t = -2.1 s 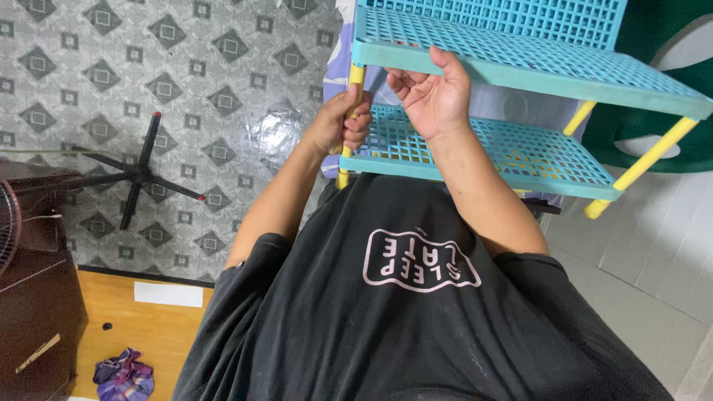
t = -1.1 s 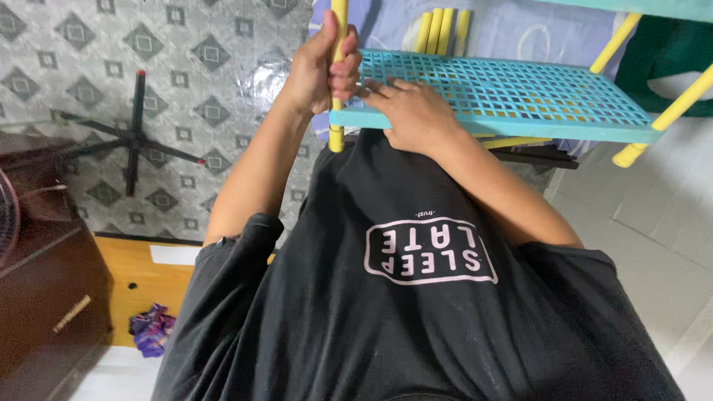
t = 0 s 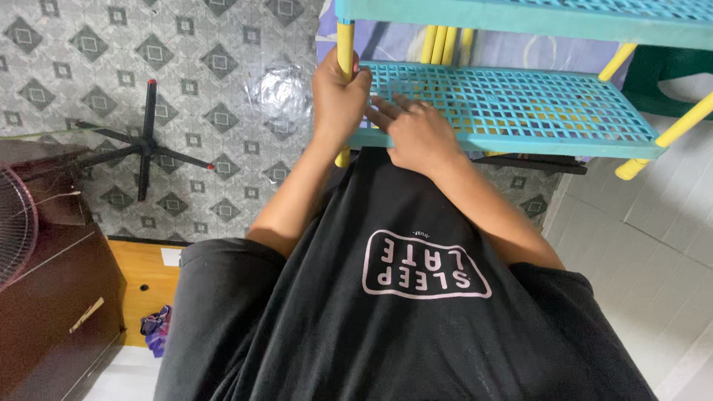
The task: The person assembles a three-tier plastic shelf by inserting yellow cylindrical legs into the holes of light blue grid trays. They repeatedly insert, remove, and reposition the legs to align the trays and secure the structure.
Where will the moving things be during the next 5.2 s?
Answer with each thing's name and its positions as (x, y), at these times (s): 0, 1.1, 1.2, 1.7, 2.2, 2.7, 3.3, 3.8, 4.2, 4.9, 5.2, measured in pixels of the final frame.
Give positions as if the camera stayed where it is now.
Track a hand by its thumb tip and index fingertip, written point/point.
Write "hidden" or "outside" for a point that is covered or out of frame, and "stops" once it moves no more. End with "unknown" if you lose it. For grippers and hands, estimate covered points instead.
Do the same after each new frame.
light blue plastic shelf with yellow legs: (507, 72) (505, 66) (505, 66) (511, 71) (539, 53) (519, 56) (516, 68) (524, 43) (522, 28) (522, 40) (527, 47)
left hand: (367, 67)/(357, 68) (282, 96)/(265, 70) (306, 92)/(284, 60) (379, 26)/(358, 43) (369, 71)/(347, 53) (381, 55)/(362, 56) (376, 63)/(351, 57) (362, 68)/(366, 66) (361, 66)/(370, 82) (375, 23)/(380, 23) (380, 34)/(381, 48)
right hand: (394, 143)/(365, 107) (393, 138)/(369, 99) (392, 139)/(369, 99) (392, 142)/(373, 100) (402, 144)/(378, 105) (397, 129)/(373, 90) (398, 127)/(375, 89) (389, 94)/(382, 56) outside outside outside

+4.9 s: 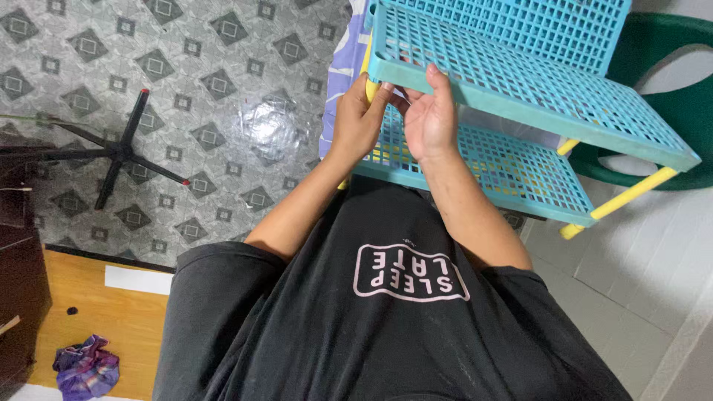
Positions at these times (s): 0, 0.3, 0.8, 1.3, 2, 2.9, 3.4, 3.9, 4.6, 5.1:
light blue plastic shelf with yellow legs: (501, 123) (504, 127) (515, 123) (501, 122) (464, 127) (461, 136) (461, 137) stops
left hand: (389, 82)/(391, 82) (390, 90)/(388, 101) (379, 99)/(366, 110) (360, 79)/(365, 86) (386, 126)/(365, 112) (609, 190)/(658, 159) (619, 178)/(653, 151) (619, 181)/(650, 154) (600, 182)/(649, 162) (592, 169)/(646, 152)
right hand: (434, 68)/(408, 60) (442, 68)/(419, 61) (441, 63)/(399, 58) (570, 160)/(558, 155) (621, 154)/(610, 171) (606, 184)/(592, 175) (595, 173)/(603, 178) (603, 159)/(597, 159) (595, 189)/(576, 189) (591, 167)/(589, 174)

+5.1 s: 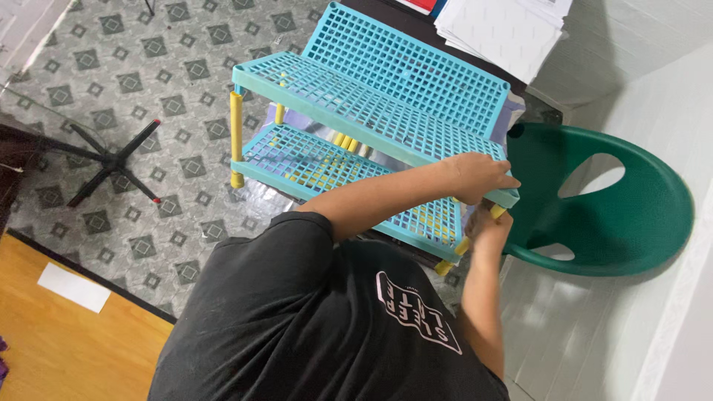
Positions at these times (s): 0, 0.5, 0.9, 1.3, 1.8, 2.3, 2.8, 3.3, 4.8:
left hand: (476, 196)/(520, 185) (477, 205)/(521, 187) (473, 201)/(518, 190) (478, 206)/(517, 188) (477, 207)/(513, 192) (479, 212)/(509, 193) (477, 208)/(506, 194) (475, 201)/(512, 190) (467, 199)/(497, 192)
right hand: (481, 199)/(479, 205) (481, 212)/(478, 213) (481, 206)/(481, 211) (484, 199)/(477, 207) (494, 219)/(486, 216) (488, 223)/(484, 215) (478, 230)/(481, 229) (480, 227)/(475, 218) (486, 200)/(480, 206)

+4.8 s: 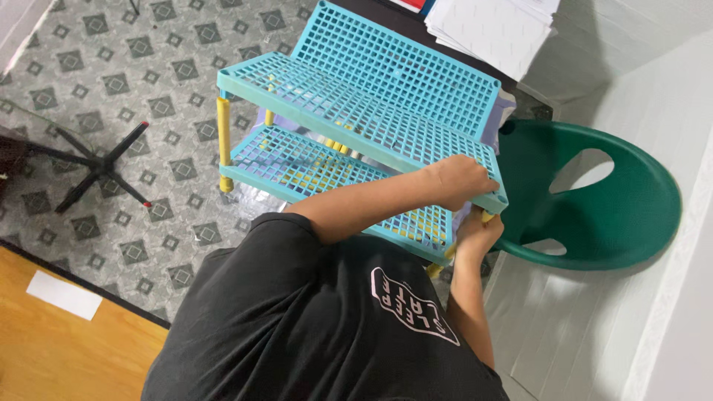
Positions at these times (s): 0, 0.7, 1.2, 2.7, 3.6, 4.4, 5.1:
light blue plastic shelf with yellow legs: (351, 156) (370, 152) (381, 155) (370, 117) (484, 194) (508, 212) (418, 169)
left hand: (459, 198)/(489, 191) (459, 194)/(496, 183) (459, 188)/(503, 183) (259, 58)/(274, 25) unknown
right hand: (479, 199)/(473, 205) (459, 219)/(460, 211) (473, 206)/(469, 207) (457, 266)/(463, 225) (424, 241)/(428, 230) (389, 200)/(420, 185) (539, 237)/(535, 229)

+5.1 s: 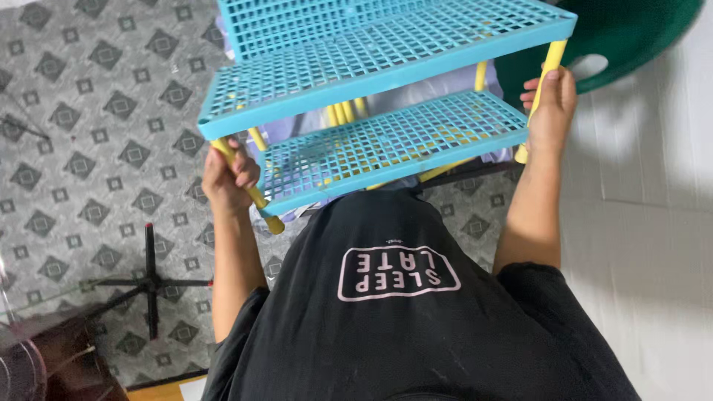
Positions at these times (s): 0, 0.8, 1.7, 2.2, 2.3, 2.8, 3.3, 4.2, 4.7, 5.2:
light blue plastic shelf with yellow legs: (384, 102) (361, 113) (359, 115) (368, 106) (367, 99) (389, 93) (399, 87) (399, 93) (394, 90) (387, 80)
left hand: (207, 151)/(231, 145) (227, 132)/(237, 141) (224, 139)/(237, 140) (323, 104)/(295, 75) (393, 77)/(386, 26) (464, 44)/(452, 18) (470, 51)/(460, 23) (472, 37)/(464, 9) (416, 30)/(433, 13) (402, 43)/(402, 3)
right hand: (552, 73)/(541, 68) (345, 107)/(337, 99) (320, 70)/(297, 92) (540, 56)/(555, 45) (533, 53)/(523, 52) (518, 47)/(517, 63) (521, 45)/(525, 62) (539, 38)/(534, 55) (534, 40)/(540, 53) (535, 39)/(547, 35)

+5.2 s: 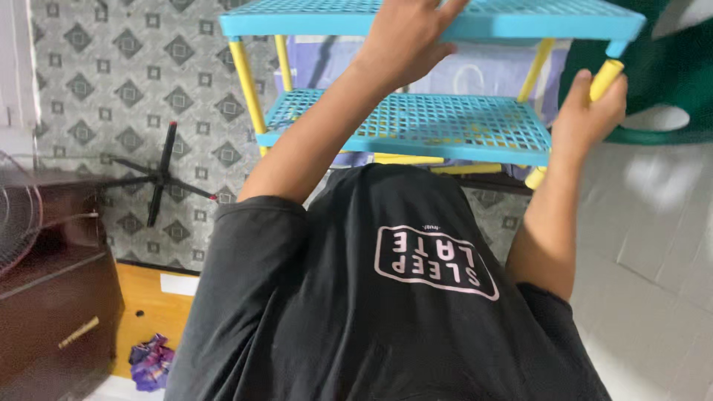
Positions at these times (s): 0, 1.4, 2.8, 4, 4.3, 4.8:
light blue plastic shelf with yellow legs: (421, 72) (370, 65) (360, 55) (364, 58) (358, 64) (378, 62)
left hand: (445, 39)/outside (237, 81)/(255, 101) (257, 71)/(256, 78) (250, 70)/(264, 85) (252, 84)/(267, 85) (285, 0)/(297, 4)
right hand: (586, 81)/(600, 82) (461, 8)/outside (450, 24)/(438, 5) (461, 40)/(449, 21) (448, 57)/(439, 30) (437, 64)/(433, 35)

